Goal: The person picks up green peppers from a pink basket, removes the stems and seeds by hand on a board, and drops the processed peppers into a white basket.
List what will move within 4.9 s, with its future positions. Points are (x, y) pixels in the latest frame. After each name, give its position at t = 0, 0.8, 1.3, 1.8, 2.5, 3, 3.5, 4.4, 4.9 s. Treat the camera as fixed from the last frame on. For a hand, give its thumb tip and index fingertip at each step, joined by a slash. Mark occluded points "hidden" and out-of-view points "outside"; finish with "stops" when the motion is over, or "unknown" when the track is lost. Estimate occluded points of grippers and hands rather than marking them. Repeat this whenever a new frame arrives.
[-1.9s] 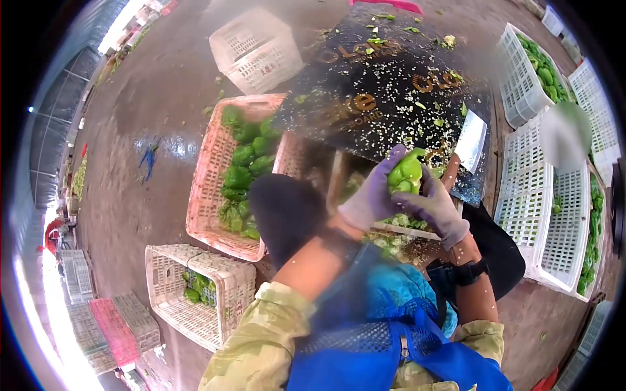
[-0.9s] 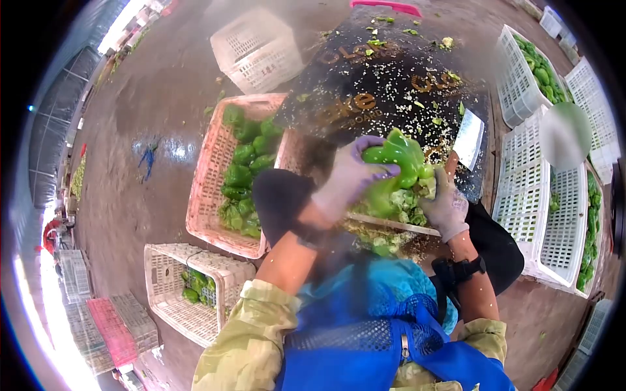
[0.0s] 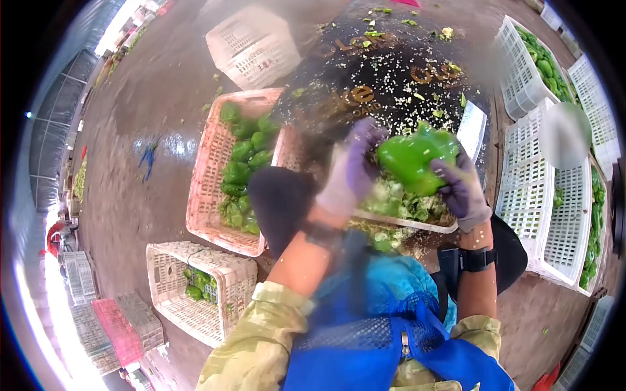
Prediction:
green bell pepper: hidden hidden (241, 182) (243, 183) (407, 113) (414, 143) (403, 147) (407, 155) (403, 144)
left hand: (368, 131)/(376, 128) (193, 130)/(204, 124) (237, 165)/(222, 157) (242, 187)/(236, 185) (403, 138)/(385, 104) (405, 150)/(389, 135) (389, 158)/(390, 136) (393, 171)/(400, 152) (401, 185)/(402, 161)
right hand: (434, 161)/(439, 134) (533, 137)/(525, 126) (411, 113)/(414, 108) (388, 117)/(393, 110) (417, 131)/(433, 105) (419, 160)/(436, 139) (408, 162)/(418, 137) (426, 164)/(423, 144) (418, 174)/(411, 155)

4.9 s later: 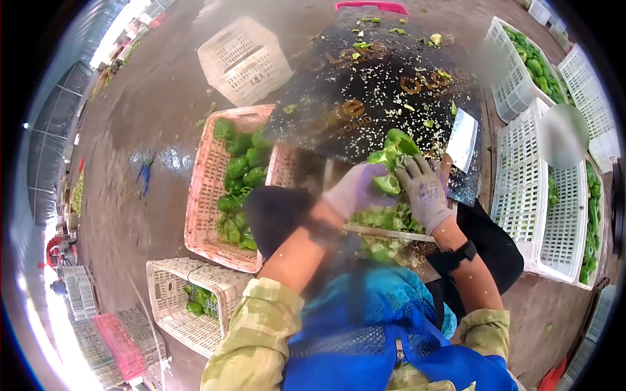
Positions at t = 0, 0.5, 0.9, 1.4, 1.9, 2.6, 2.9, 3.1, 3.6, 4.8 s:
green bell pepper: (393, 159) (407, 160) (394, 171) (372, 155) (419, 159) (389, 161) (503, 154) (581, 167) hidden hidden
left hand: (392, 200)/(392, 176) (366, 135)/(398, 155) (375, 153)/(387, 150) (349, 133)/(369, 133) (327, 120)/(371, 118) (385, 159)/(392, 141) (342, 107)/(366, 106) (215, 112)/(234, 103) (256, 145)/(249, 127) (371, 182)/(389, 129)
right hand: (409, 187)/(401, 169) (411, 182)/(409, 162) (405, 183)/(401, 168) (406, 210)/(411, 181) (441, 173)/(423, 152) (398, 178)/(400, 173) (504, 166)/(493, 157) (546, 146)/(538, 134) (386, 124)/(389, 118) (396, 177)/(387, 159)

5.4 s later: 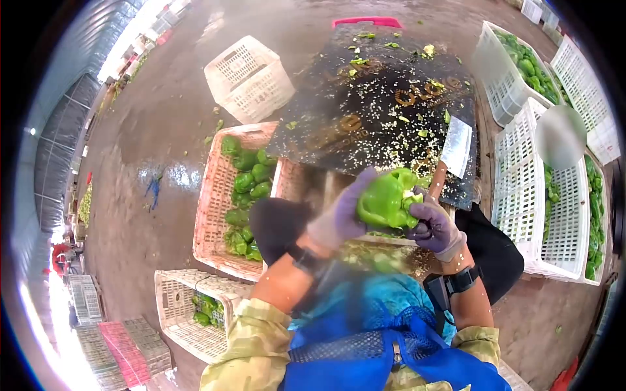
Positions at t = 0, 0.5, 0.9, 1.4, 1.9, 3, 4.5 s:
green bell pepper: (389, 199) (387, 200) (361, 181) (405, 178) (504, 147) hidden hidden
left hand: (374, 169)/(400, 171) (383, 189)/(386, 181) (335, 160)/(371, 160) (332, 165)/(373, 164) (333, 126)/(349, 124) (264, 155)/(263, 154) (407, 223)/(418, 170)
right hand: (414, 210)/(405, 187) (394, 202)/(401, 185) (411, 198)/(423, 180) (431, 176)/(405, 159) (512, 157)/(496, 139) (390, 130)/(392, 121) (414, 192)/(410, 168)

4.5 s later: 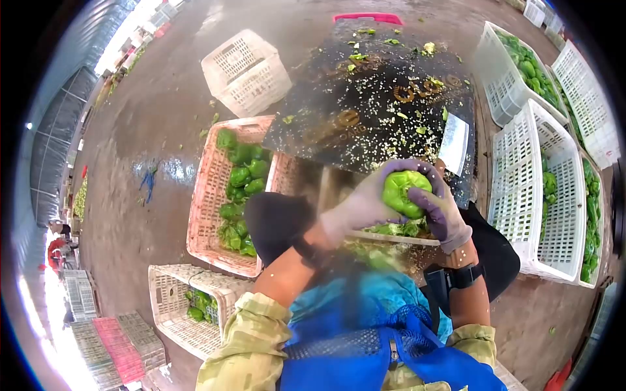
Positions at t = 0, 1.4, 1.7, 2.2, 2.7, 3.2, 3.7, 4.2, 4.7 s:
green bell pepper: (406, 193) (388, 188) (370, 159) (364, 162) (371, 165) (410, 182) (393, 212) (401, 210) (393, 188)
green pepper half: hidden (400, 198) (423, 198) (407, 192) (560, 184) hidden hidden hidden hidden
left hand: (405, 220)/(418, 167) (369, 162)/(381, 160) (356, 147)/(379, 144) (349, 149)/(373, 145) (352, 150)/(386, 150) (393, 156)/(411, 149) (397, 178)/(403, 174) (392, 168)/(395, 177) (372, 161)/(394, 171)
right hand: (413, 189)/(409, 164) (394, 213)/(408, 168) (435, 205)/(421, 165) (421, 193)/(415, 166) (559, 214)/(551, 184) (416, 180)/(411, 167) (399, 216)/(392, 185) (389, 201)/(404, 187) (383, 201)/(394, 171)

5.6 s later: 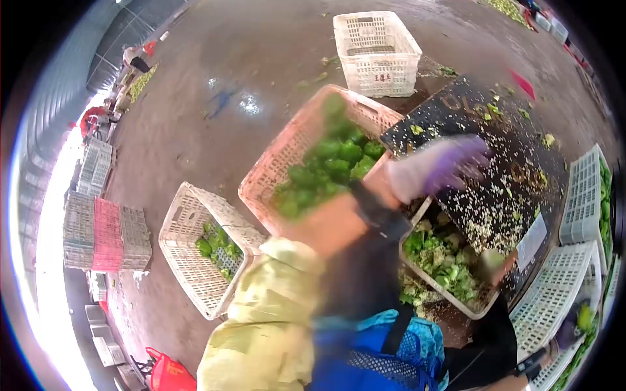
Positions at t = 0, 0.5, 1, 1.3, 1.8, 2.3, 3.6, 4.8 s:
green bell pepper: (334, 108) (334, 108) (336, 109) (335, 117) (522, 235) (497, 277) (495, 278) (484, 274)
left hand: (477, 151)/(487, 151) (341, 107)/(328, 97) (338, 114)/(324, 96) (334, 121)/(327, 112) (535, 270)/(544, 226) (497, 306)/(512, 274) (503, 265)/(515, 265) (487, 249)/(486, 241)
right hand: (579, 293)/(578, 275) (545, 227)/(541, 209) (515, 200)/(512, 194) (490, 228)/(490, 215) (494, 270)/(510, 242) (506, 291)/(514, 256) (502, 285)/(506, 275) (483, 292)/(483, 277)

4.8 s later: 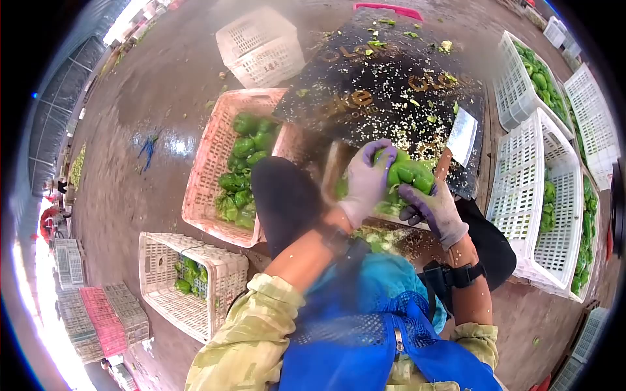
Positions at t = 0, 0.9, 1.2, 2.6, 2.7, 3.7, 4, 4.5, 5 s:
green bell pepper: (404, 174) (411, 174) (409, 168) (398, 144) (388, 137) (397, 146) (545, 173) hidden hidden
left hand: (391, 150)/(390, 145) (422, 186)/(419, 167) (407, 171)/(400, 153) (400, 141)/(401, 134) (385, 132)/(385, 121) (384, 142)/(384, 135) (371, 145)/(375, 135) (464, 165)/(464, 131) (213, 156)/(215, 149)
right hand: (404, 188)/(401, 176) (411, 188)/(410, 184) (415, 181)/(428, 174) (416, 166)/(402, 153) (421, 160)/(412, 143) (428, 172)/(419, 136) (524, 179)/(523, 164) (493, 172)/(480, 163) (456, 128)/(444, 114)

